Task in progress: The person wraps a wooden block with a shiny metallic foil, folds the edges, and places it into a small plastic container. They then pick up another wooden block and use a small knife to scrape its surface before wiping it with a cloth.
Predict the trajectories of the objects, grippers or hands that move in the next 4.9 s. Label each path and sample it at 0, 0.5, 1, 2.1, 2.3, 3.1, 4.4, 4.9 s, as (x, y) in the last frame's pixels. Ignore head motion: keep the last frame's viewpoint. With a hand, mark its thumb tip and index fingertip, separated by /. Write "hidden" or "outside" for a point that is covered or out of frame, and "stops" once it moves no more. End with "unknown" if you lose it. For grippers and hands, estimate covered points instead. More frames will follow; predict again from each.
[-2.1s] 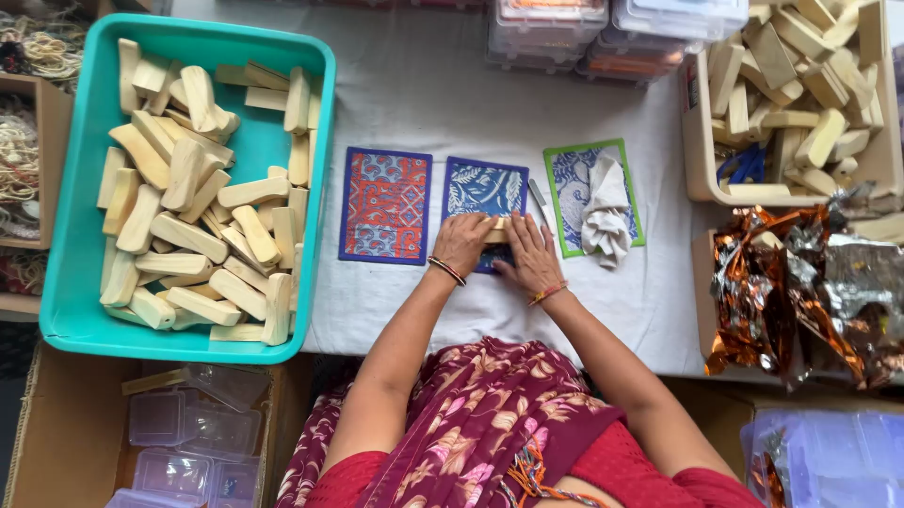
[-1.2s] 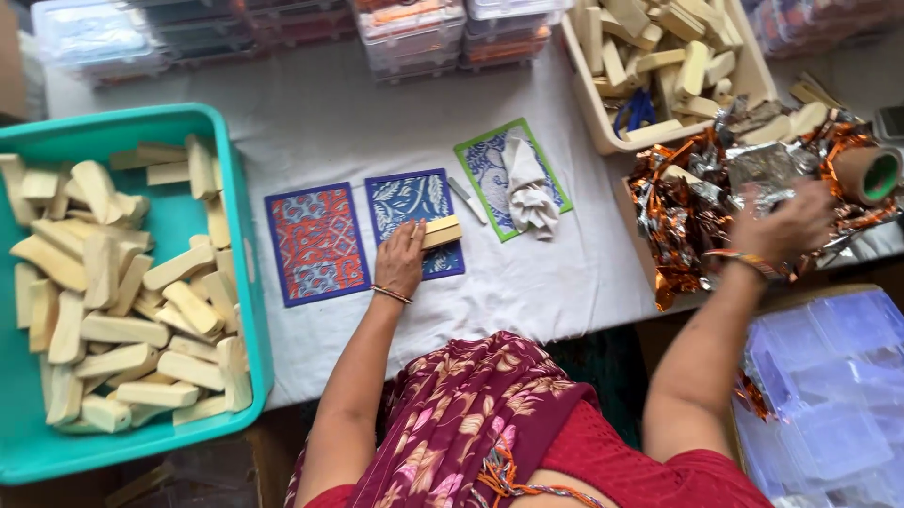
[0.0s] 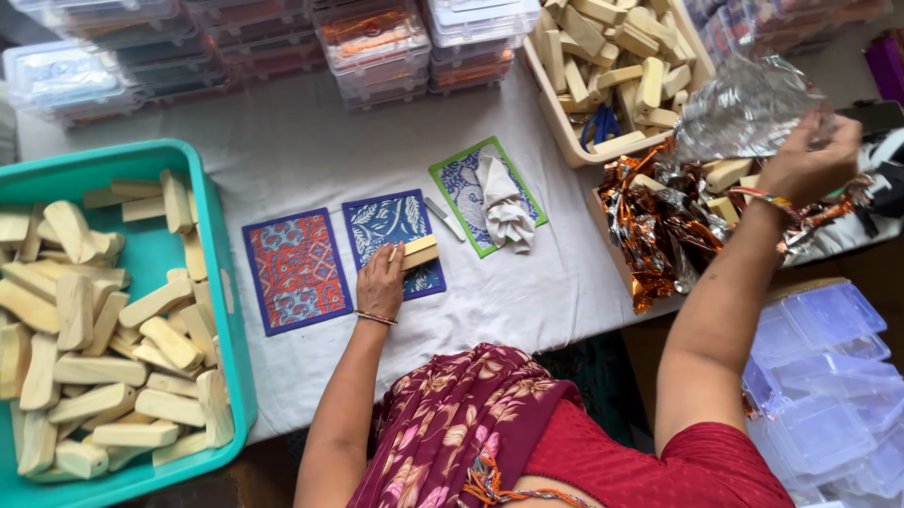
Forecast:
pale wooden block bundle: (415, 253) (300, 256) (386, 264) (384, 264) (383, 264) (384, 266) hidden hidden
copper and silver foil sheet: (746, 110) (369, 211) (346, 252) (344, 244) (344, 244) (344, 241) (349, 238) (352, 238)
left hand: (403, 269)/(401, 242) (315, 274)/(282, 260) (381, 285)/(373, 257) (381, 282)/(366, 258) (381, 279)/(365, 255) (381, 282)/(370, 259) (368, 263)/(360, 264) (362, 263)/(356, 253)
right hand: (809, 116)/(809, 132) (408, 262)/(401, 261) (413, 302)/(418, 283) (402, 274)/(393, 245) (404, 271)/(391, 246) (405, 277)/(400, 267) (400, 234)/(404, 233) (398, 236)/(404, 232)

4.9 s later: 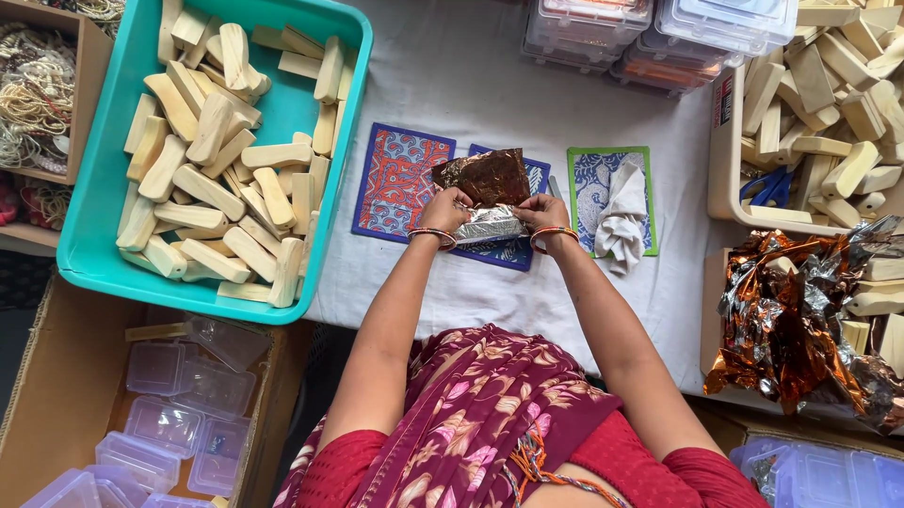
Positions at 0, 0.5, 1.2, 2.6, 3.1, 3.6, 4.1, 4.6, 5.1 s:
left hand: (469, 217)/(467, 206) (467, 215)/(466, 203) (471, 214)/(467, 202) (474, 215)/(468, 202) (472, 208)/(475, 194) (490, 247)/(490, 238) (478, 235)/(481, 223) (480, 248)/(486, 231) (480, 257)/(480, 234)
right hand: (513, 209)/(520, 208) (513, 205)/(521, 205) (511, 207)/(520, 205) (487, 242)/(489, 218) (485, 249)/(487, 213) (485, 248)/(488, 227) (487, 249)/(491, 223) (521, 228)/(525, 217) (555, 239)/(566, 225)

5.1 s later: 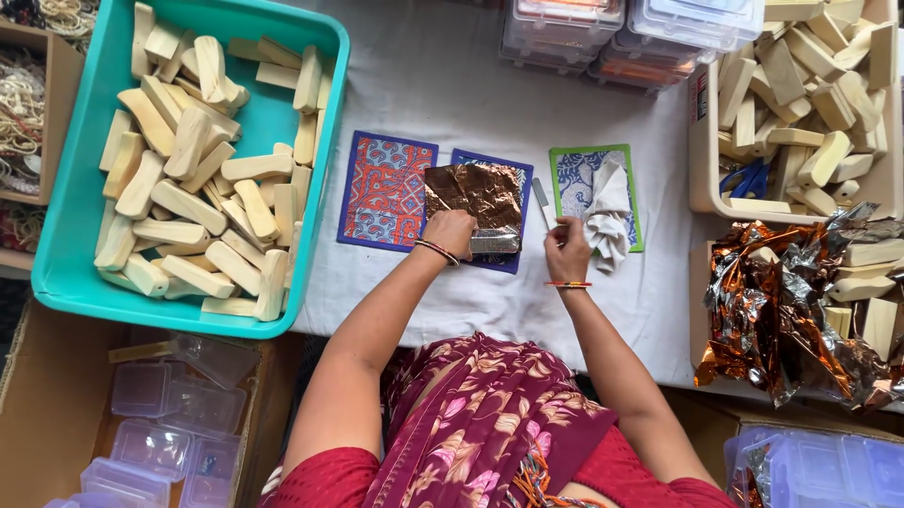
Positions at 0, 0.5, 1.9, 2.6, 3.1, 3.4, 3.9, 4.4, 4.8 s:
left hand: (468, 257)/(466, 235) (473, 255)/(469, 233) (474, 252)/(476, 227) (470, 270)/(461, 237) (472, 262)/(467, 229) (474, 263)/(468, 232) (476, 259)/(467, 234) (471, 236)/(452, 227) (470, 217)/(448, 200)
right hand: (541, 236)/(551, 221) (516, 249)/(529, 227) (489, 250)/(477, 234) (485, 247)/(474, 233) (489, 259)/(477, 232) (490, 258)/(482, 228) (485, 250)/(484, 231) (485, 225)/(484, 221) (485, 209)/(490, 197)

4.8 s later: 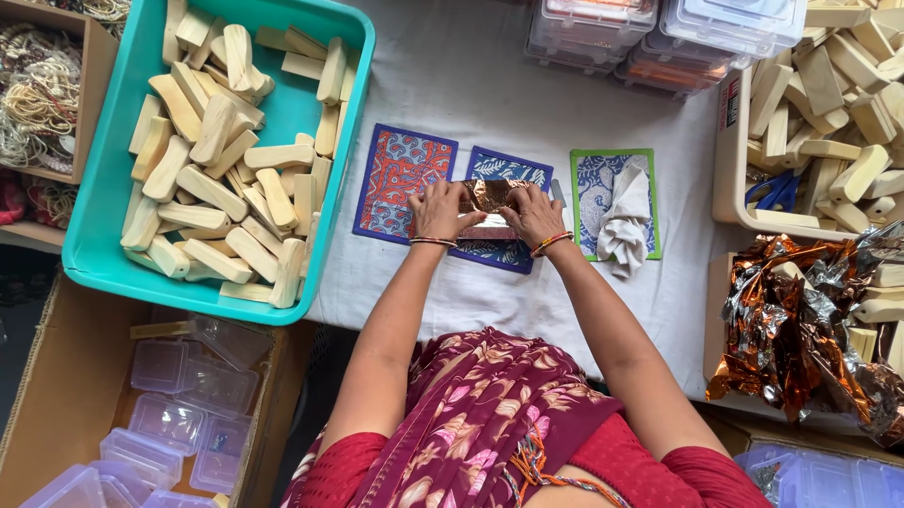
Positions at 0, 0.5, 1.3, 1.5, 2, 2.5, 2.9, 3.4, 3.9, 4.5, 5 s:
copper and silver foil sheet: (489, 209) (484, 205) (505, 199) (494, 198) (498, 201) (502, 183) (505, 171) (522, 216) (541, 232) (530, 220) (527, 225)
left hand: (486, 218)/(466, 199) (496, 242)/(503, 217) (494, 195)/(496, 186) (486, 204)/(488, 191) (492, 208)/(490, 192) (487, 178)/(492, 175) (494, 175)/(500, 153) (505, 208)/(516, 195) (524, 253)/(527, 234) (522, 241)/(529, 219) (516, 244)/(525, 220)
right hand: (502, 211)/(508, 200) (504, 206)/(501, 193) (512, 204)/(502, 192) (511, 203)/(504, 188) (507, 203)/(506, 196) (513, 190)/(510, 175) (515, 183)/(514, 160) (520, 216)/(525, 206) (539, 246)/(585, 221) (543, 218)/(546, 212) (544, 222)/(552, 207)

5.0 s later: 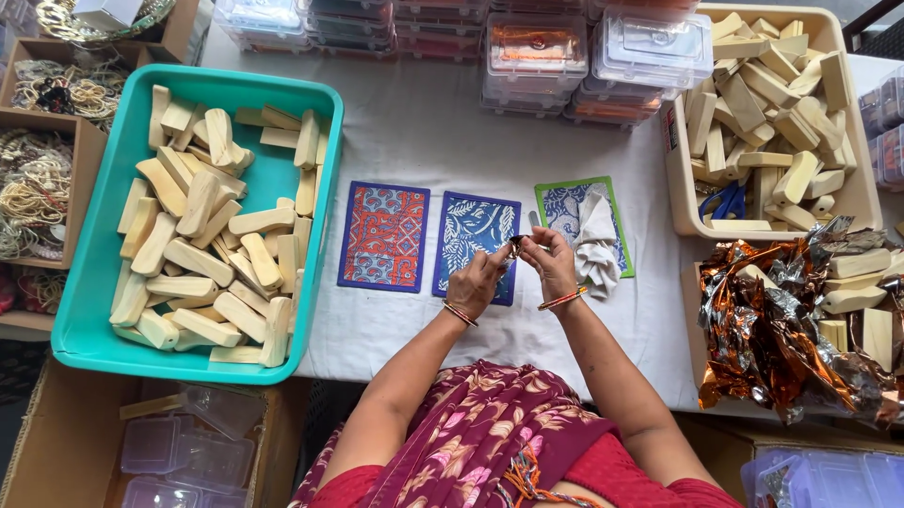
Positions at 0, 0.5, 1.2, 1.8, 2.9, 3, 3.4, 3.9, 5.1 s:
copper and silver foil sheet: (510, 250) (515, 255) (522, 259) (513, 260) (492, 246) (492, 246) (484, 247) (489, 233) (497, 213)
left hand: (503, 269)/(507, 244) (506, 264)/(510, 248) (501, 268)/(525, 247) (501, 269)/(510, 249) (480, 243)/(465, 233) (475, 245)/(468, 241) (479, 248)/(464, 242) (482, 237)/(456, 229) (487, 219)/(470, 215)
right hand: (525, 245)/(531, 230) (530, 253)/(531, 242) (527, 267)/(539, 233) (518, 253)/(518, 240) (515, 265)/(532, 242) (504, 278)/(534, 233) (516, 248)/(522, 241) (523, 245)/(547, 226) (532, 229)/(548, 211)

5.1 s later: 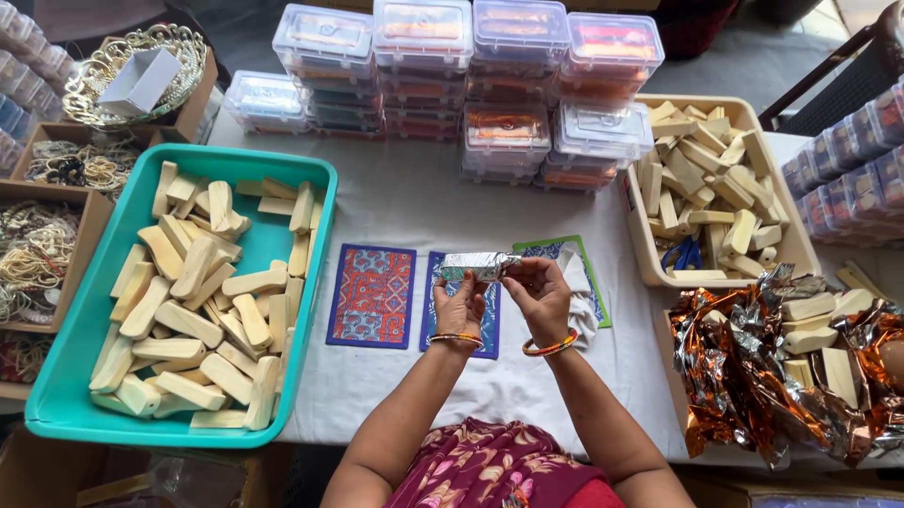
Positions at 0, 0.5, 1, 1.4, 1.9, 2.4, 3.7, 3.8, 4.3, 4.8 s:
copper and silver foil sheet: (476, 267) (481, 265) (478, 269) (480, 275) (473, 271) (462, 269) (446, 282) (440, 282) (417, 290) (436, 289)
small clear plastic container: (603, 130) (603, 130) (603, 130) (603, 130) (603, 130) (603, 130) (624, 144) (612, 163) (490, 281) (471, 272)
left hand: (467, 272)/(451, 270) (466, 268)/(450, 267) (461, 270)/(457, 270) (467, 277)/(465, 273) (460, 276)/(469, 273) (456, 276)/(449, 271) (440, 282)/(426, 281) (433, 283)/(422, 279) (409, 292)/(397, 288) (426, 289)/(411, 285)
right hand: (509, 279)/(522, 263) (506, 294)/(505, 236) (511, 288)/(515, 242) (508, 281)/(507, 246) (490, 283)/(485, 270) (494, 274)/(494, 267) (641, 176)/(656, 159) (630, 198)/(644, 183) (511, 316)/(517, 300) (503, 240)/(505, 237)

